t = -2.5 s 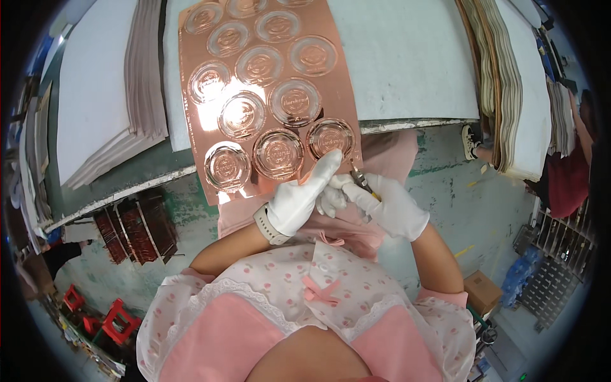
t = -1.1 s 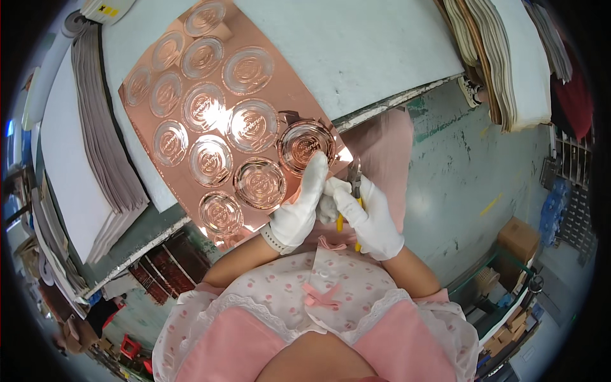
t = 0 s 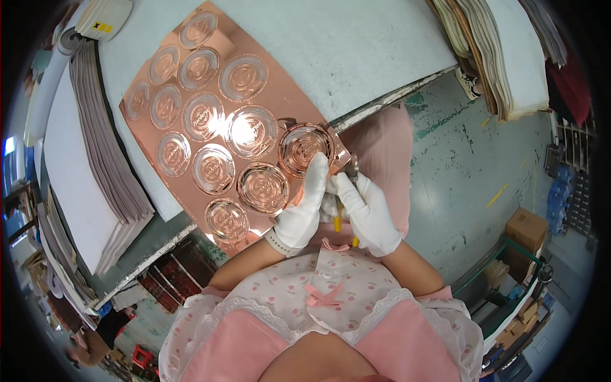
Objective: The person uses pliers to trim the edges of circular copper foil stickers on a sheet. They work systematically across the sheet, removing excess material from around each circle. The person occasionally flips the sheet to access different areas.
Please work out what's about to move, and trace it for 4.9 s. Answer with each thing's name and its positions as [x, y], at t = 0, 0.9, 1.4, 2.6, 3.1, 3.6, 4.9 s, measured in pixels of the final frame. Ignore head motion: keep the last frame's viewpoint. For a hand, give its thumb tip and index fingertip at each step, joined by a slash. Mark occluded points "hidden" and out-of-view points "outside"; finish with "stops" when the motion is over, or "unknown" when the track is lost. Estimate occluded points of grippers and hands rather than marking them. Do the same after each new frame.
yellow-handled pliers: [351, 182] [353, 179] [354, 173] [362, 240] [353, 194] [361, 188] [360, 198]
left hand: [317, 160]/[337, 187] [317, 157]/[337, 191] [358, 195]/[350, 188] [309, 157]/[332, 162] [304, 164]/[332, 198] [304, 167]/[330, 218] [306, 178]/[329, 225]
right hand: [340, 178]/[329, 187] [342, 175]/[329, 185] [339, 173]/[332, 182] [345, 247]/[343, 247] [332, 197]/[339, 188] [341, 171]/[349, 171] [343, 170]/[347, 173]

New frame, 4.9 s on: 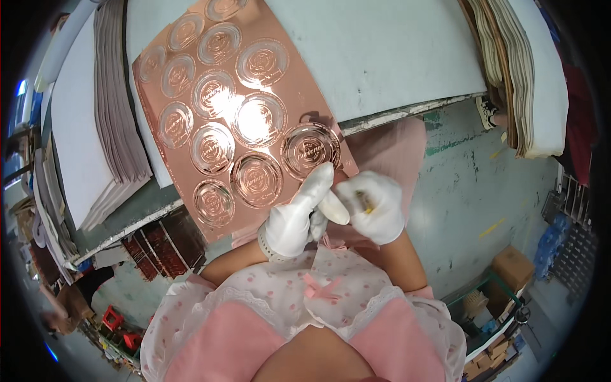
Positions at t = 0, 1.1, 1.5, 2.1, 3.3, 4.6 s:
embossed copper foil sheet: [215, 95] [218, 96] [219, 96] [218, 98] [249, 62] [255, 64]
yellow-handled pliers: [366, 203] [361, 204] [363, 197] [370, 199] [353, 200] [342, 208]
left hand: [318, 172]/[331, 225] [319, 178]/[338, 183] [324, 173]/[337, 212] [321, 173]/[343, 201] [288, 169]/[310, 181] [311, 175]/[324, 173]
right hand: [354, 172]/[357, 175] [342, 223]/[345, 209] [345, 205]/[356, 211] [351, 214]/[365, 209] [331, 195]/[341, 195] [330, 210]/[334, 196]

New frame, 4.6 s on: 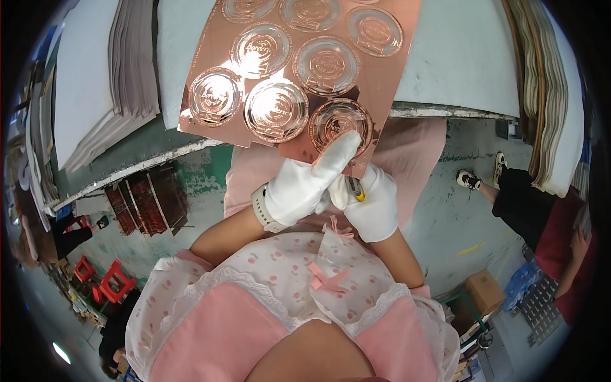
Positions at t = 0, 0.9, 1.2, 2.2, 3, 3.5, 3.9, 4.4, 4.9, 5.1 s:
embossed copper foil sheet: [307, 19] [284, 22] [281, 23] [276, 26] [351, 77] [325, 88] [324, 69] [300, 50] [304, 54] [305, 53]
yellow-handled pliers: [357, 191] [377, 190] [381, 195] [428, 179] [458, 167] [447, 127] [439, 159] [437, 194] [444, 180] [449, 192]
left hand: [347, 147]/[355, 148] [367, 151]/[365, 148] [365, 148]/[363, 146] [360, 139]/[369, 182] [385, 217]/[359, 254] [325, 232]/[312, 246] [258, 191]/[271, 176] [139, 150]/[155, 115] [166, 146]/[176, 132] [148, 162]/[156, 143]
right hand: [343, 189]/[352, 177] [365, 173]/[372, 174] [365, 178]/[374, 176] [397, 159]/[400, 152] [450, 150]/[434, 139] [428, 103]/[427, 110] [415, 133]/[415, 146] [432, 180]/[419, 172] [432, 155]/[425, 159] [445, 163]/[436, 172]

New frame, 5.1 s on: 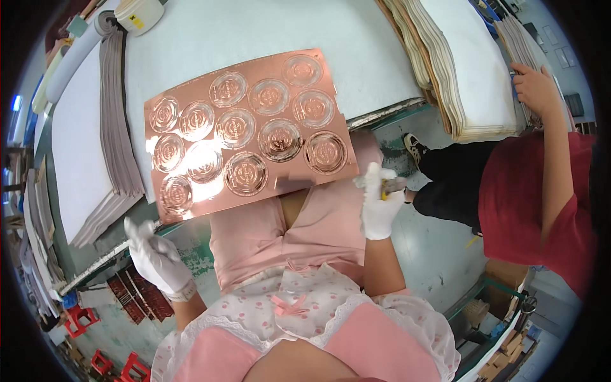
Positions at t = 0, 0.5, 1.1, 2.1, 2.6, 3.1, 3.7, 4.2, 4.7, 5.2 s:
embossed copper foil sheet: [235, 128] [228, 131] [226, 132] [226, 131] [227, 131] [227, 133] [228, 133] [228, 133] [228, 132] [262, 117]
yellow-handled pliers: [387, 189] [356, 199] [350, 199] [352, 195] [355, 196] [355, 193] [354, 193] [353, 192] [382, 181] [407, 152]
left hand: [142, 230]/[145, 217] [336, 174]/[337, 199] [345, 163]/[343, 193] [343, 158]/[345, 193] [343, 157]/[349, 196] [341, 159]/[349, 190] [344, 155]/[349, 187] [345, 152]/[352, 180] [351, 157]/[356, 180] [224, 216]/[237, 223]
right hand: [371, 167]/[368, 178] [336, 201]/[338, 198] [333, 203]/[332, 202] [336, 203]/[335, 201] [342, 203]/[335, 195] [343, 200]/[335, 192] [343, 196]/[333, 190] [344, 192]/[333, 188] [368, 172]/[362, 179] [387, 135]/[384, 139]

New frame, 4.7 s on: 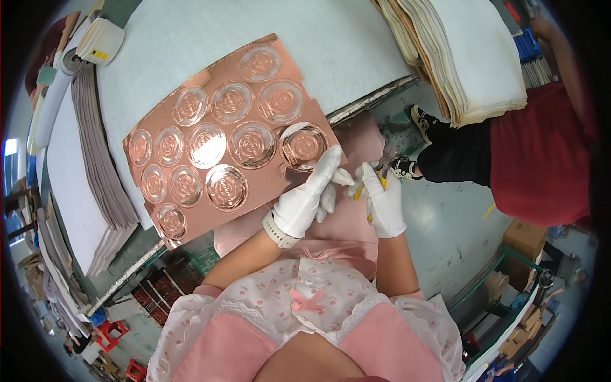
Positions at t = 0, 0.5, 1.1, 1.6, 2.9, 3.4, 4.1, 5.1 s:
embossed copper foil sheet: [207, 145] [226, 130] [228, 132] [218, 103] [230, 105] [233, 110] [236, 105] [219, 112]
yellow-handled pliers: [378, 175] [401, 144] [408, 96] [477, 79] [327, 227] [317, 241] [308, 240] [352, 198]
left hand: [335, 157]/[346, 179] [219, 228]/[233, 233] [192, 231]/[209, 237] [192, 248]/[207, 277] [264, 203]/[281, 231] [273, 208]/[285, 209] [266, 204]/[279, 224] [278, 207]/[293, 242]
right hand: [361, 167]/[357, 173] [376, 126]/[373, 130] [379, 87]/[383, 91] [428, 61]/[443, 39] [295, 232]/[301, 219] [295, 234]/[300, 225] [295, 243]/[301, 229] [332, 198]/[332, 195]

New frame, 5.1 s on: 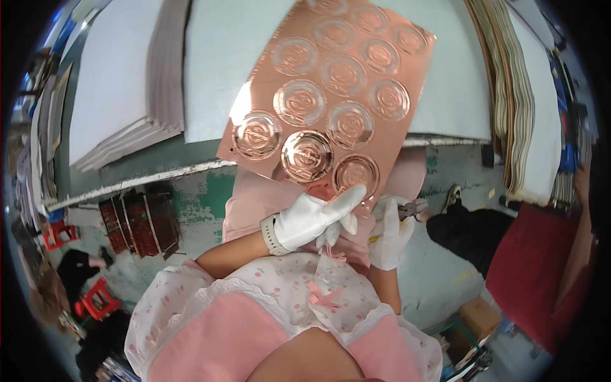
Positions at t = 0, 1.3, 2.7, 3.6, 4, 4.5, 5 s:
embossed copper foil sheet: [342, 75] [368, 104] [324, 51] [323, 53] [321, 53] [322, 53] [307, 64]
yellow-handled pliers: [403, 212] [411, 224] [340, 207] [345, 205] [345, 205] [335, 210] [408, 189]
left hand: [356, 191]/[342, 228] [319, 62]/[308, 73] [298, 164]/[312, 140] [316, 159]/[318, 184] [318, 158]/[304, 189] [316, 158]/[302, 190] [256, 174]/[264, 159]
right hand: [387, 204]/[386, 201] [394, 209]/[402, 220] [318, 219]/[327, 212] [324, 212]/[340, 216] [323, 213]/[346, 214] [312, 222]/[338, 216] [394, 177]/[385, 176]

